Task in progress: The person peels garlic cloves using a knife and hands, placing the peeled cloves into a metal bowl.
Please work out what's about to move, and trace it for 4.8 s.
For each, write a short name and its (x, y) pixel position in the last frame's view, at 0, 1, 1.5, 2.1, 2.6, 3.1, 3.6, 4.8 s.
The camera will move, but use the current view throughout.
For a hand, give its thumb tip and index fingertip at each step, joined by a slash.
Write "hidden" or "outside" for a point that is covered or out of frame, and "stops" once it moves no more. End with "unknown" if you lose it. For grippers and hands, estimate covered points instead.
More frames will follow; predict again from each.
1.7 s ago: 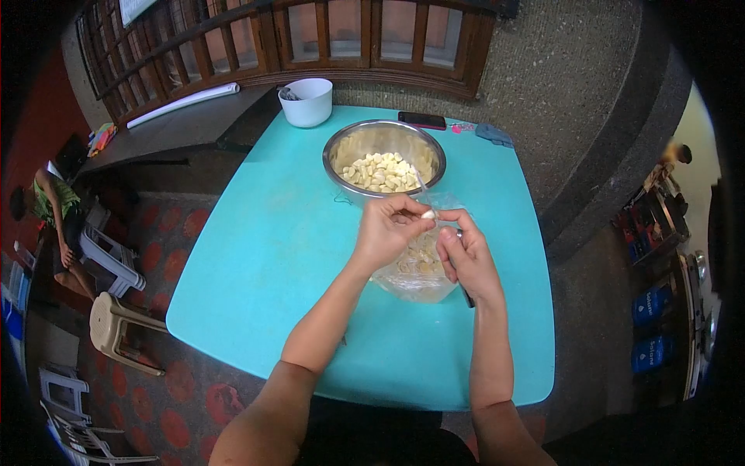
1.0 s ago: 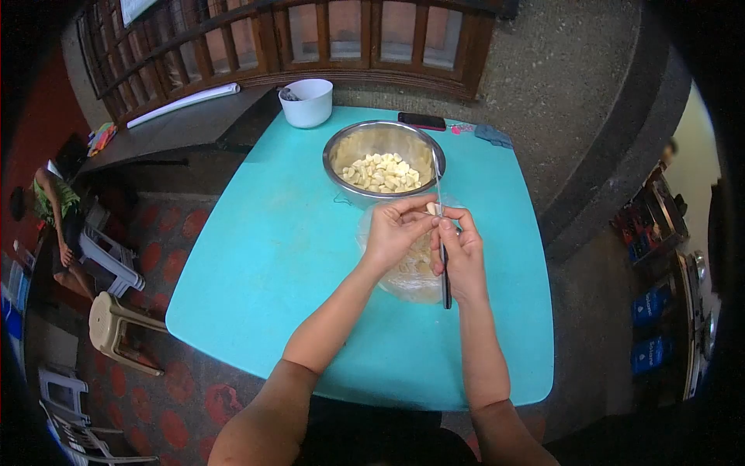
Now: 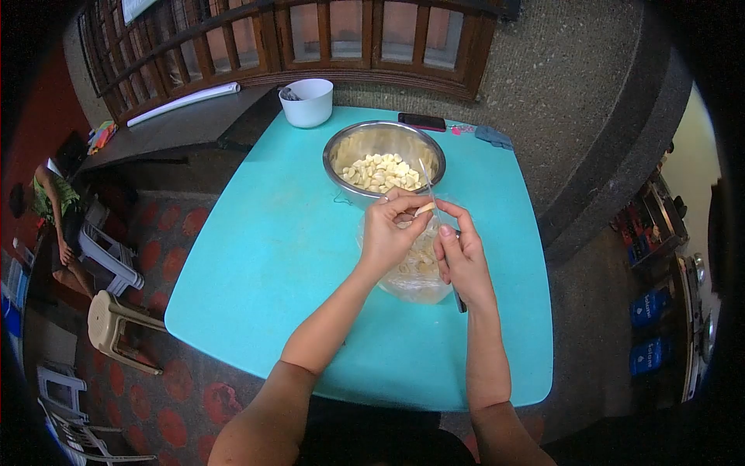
garlic clove: (426, 209) (414, 192) (418, 207) (418, 210) (419, 209) (417, 203) (419, 214) (418, 207)
left hand: (428, 215)/(431, 199) (417, 201)/(419, 184) (422, 212)/(420, 199) (422, 215)/(421, 204) (419, 212)/(419, 203) (413, 207)/(415, 197) (415, 215)/(416, 204) (419, 213)/(425, 194)

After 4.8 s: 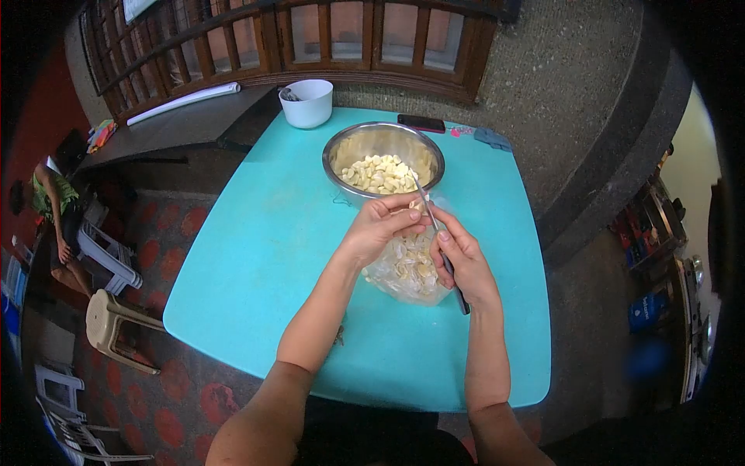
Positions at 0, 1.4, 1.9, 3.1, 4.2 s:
black-handled knife: (440, 239) (441, 239) (448, 237) (450, 247) (472, 238)
clear plastic bag of garlic and peels: (413, 257) (413, 257) (413, 257) (413, 257) (434, 255)
left hand: (418, 213)/(423, 194) (422, 228)/(426, 202) (416, 214)/(422, 192) (380, 159)/(379, 152) (456, 257)/(465, 243)
right hand: (441, 232)/(429, 209) (443, 231)/(433, 207) (451, 227)/(437, 208) (442, 261)/(449, 254) (472, 254)/(480, 220)

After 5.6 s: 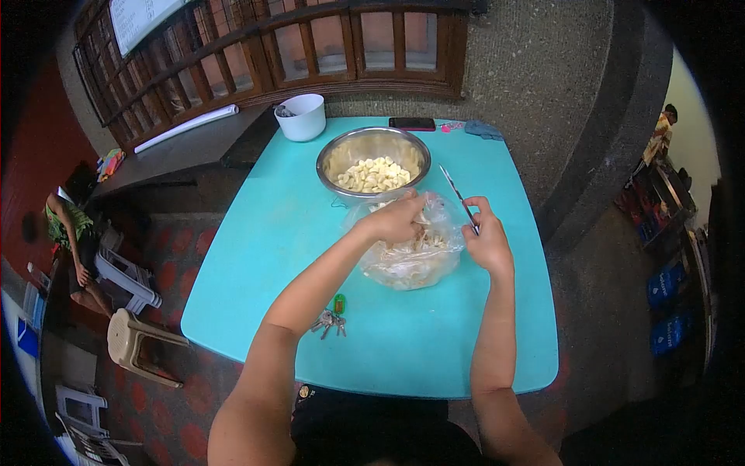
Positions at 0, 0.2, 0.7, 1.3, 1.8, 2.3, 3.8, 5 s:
black-handled knife: (469, 214) (469, 215) (469, 215) (456, 212) (408, 220) (404, 219) (419, 214) (411, 225)
garlic clove: hidden hidden (416, 218) (409, 216) (399, 202) (397, 204) (408, 200) (392, 203)
clear plastic bag of garlic and peels: (409, 242) (409, 242) (409, 242) (393, 244) stops
left hand: (420, 230)/(429, 206) (420, 232)/(429, 210) (419, 225)/(422, 214) (411, 222)/(412, 206) (394, 205)/(398, 197) (392, 204)/(395, 205) (412, 212)/(404, 196) (392, 211)/(397, 195)
right hand: (467, 227)/(469, 205) (468, 227)/(469, 205) (468, 227)/(468, 206) (449, 223)/(456, 196) (410, 226)/(406, 202) (406, 227)/(401, 201) (424, 205)/(418, 206) (411, 221)/(400, 206)

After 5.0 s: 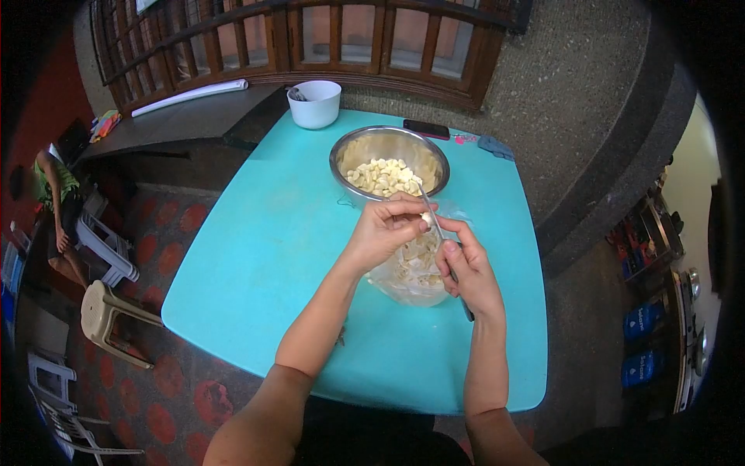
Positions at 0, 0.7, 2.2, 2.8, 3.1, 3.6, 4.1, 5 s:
black-handled knife: (443, 245) (455, 240) (446, 244) (449, 241) (449, 242) (443, 267) (458, 265) (494, 265)
garlic clove: (426, 218) (418, 211) (425, 210) (425, 209) (416, 201) (363, 172) hidden hidden
clear plastic bag of garlic and peels: (413, 260) (413, 260) (413, 260) (413, 260) (413, 260) (413, 260) (413, 260) (431, 259)
left hand: (425, 226)/(433, 210) (417, 215)/(424, 203) (423, 219)/(419, 209) (420, 215)/(420, 205) (410, 206)/(411, 197) (364, 178)/(361, 170) (386, 158)/(382, 141) (419, 242)/(426, 235)
right hand: (445, 241)/(434, 223) (459, 234)/(445, 218) (452, 233)/(436, 214) (458, 233)/(438, 213) (454, 235)/(440, 215) (435, 266)/(439, 256) (452, 272)/(459, 267) (493, 278)/(496, 270)

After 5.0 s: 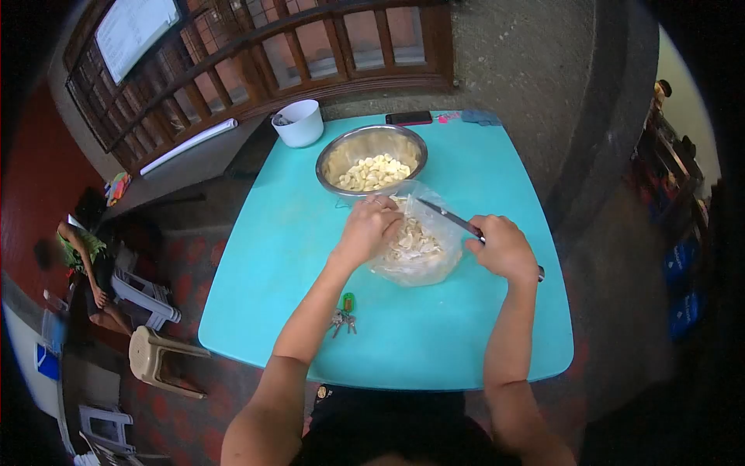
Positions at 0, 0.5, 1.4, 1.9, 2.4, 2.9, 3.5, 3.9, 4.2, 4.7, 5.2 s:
black-handled knife: (471, 230) (485, 216) (480, 212) (459, 200) (461, 204) (456, 204) (461, 202) (463, 199) (465, 199) (466, 202) (414, 217)
garlic clove: hidden hidden hidden hidden hidden hidden hidden hidden (430, 216) (419, 213) (401, 206)
left hand: (396, 224)/(401, 217) (429, 248)/(428, 242) (429, 240)/(435, 212) (413, 230)/(417, 213) (423, 226)/(432, 220) (438, 253)/(437, 251) (434, 239)/(437, 226) (427, 233)/(441, 215) (423, 227)/(438, 222) (415, 224)/(425, 209) (402, 216)/(408, 203)
right hand: (473, 242)/(476, 234) (483, 226)/(485, 225) (478, 221)/(480, 220) (458, 217)/(463, 192) (462, 221)/(463, 198) (459, 223)/(458, 201) (464, 220)/(464, 201) (467, 219)/(467, 199) (468, 219)/(469, 199) (463, 217)/(469, 193) (414, 226)/(413, 204)

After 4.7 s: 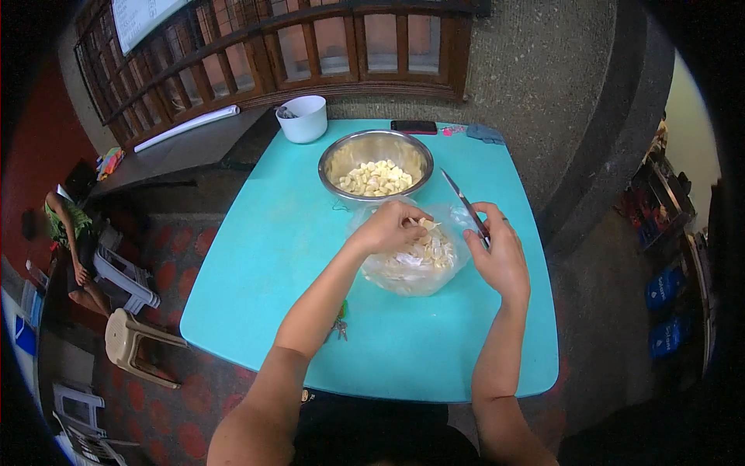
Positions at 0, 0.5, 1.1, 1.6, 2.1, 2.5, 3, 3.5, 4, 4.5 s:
black-handled knife: (476, 219) (423, 228) (418, 229) (415, 225) (414, 225) (424, 222) (422, 223) (431, 225) (416, 229) (418, 231)
garlic clove: (425, 224) (409, 215) (407, 207) (409, 208) (401, 213) (411, 215) (414, 206) (396, 203) (405, 205) (405, 207)
left hand: (419, 234)/(431, 221) (409, 226)/(416, 213) (401, 212)/(409, 200) (401, 217)/(409, 209) (402, 221)/(405, 209) (407, 223)/(413, 210) (409, 212)/(417, 200) (389, 200)/(397, 190) (399, 206)/(404, 196) (406, 215)/(408, 200)
right hand: (471, 233)/(479, 210) (423, 237)/(423, 215) (419, 236)/(416, 214) (419, 233)/(415, 206) (414, 226)/(409, 214) (425, 214)/(426, 220) (428, 212)/(422, 219) (429, 216)/(420, 216) (417, 231)/(414, 210) (418, 230)/(410, 209)

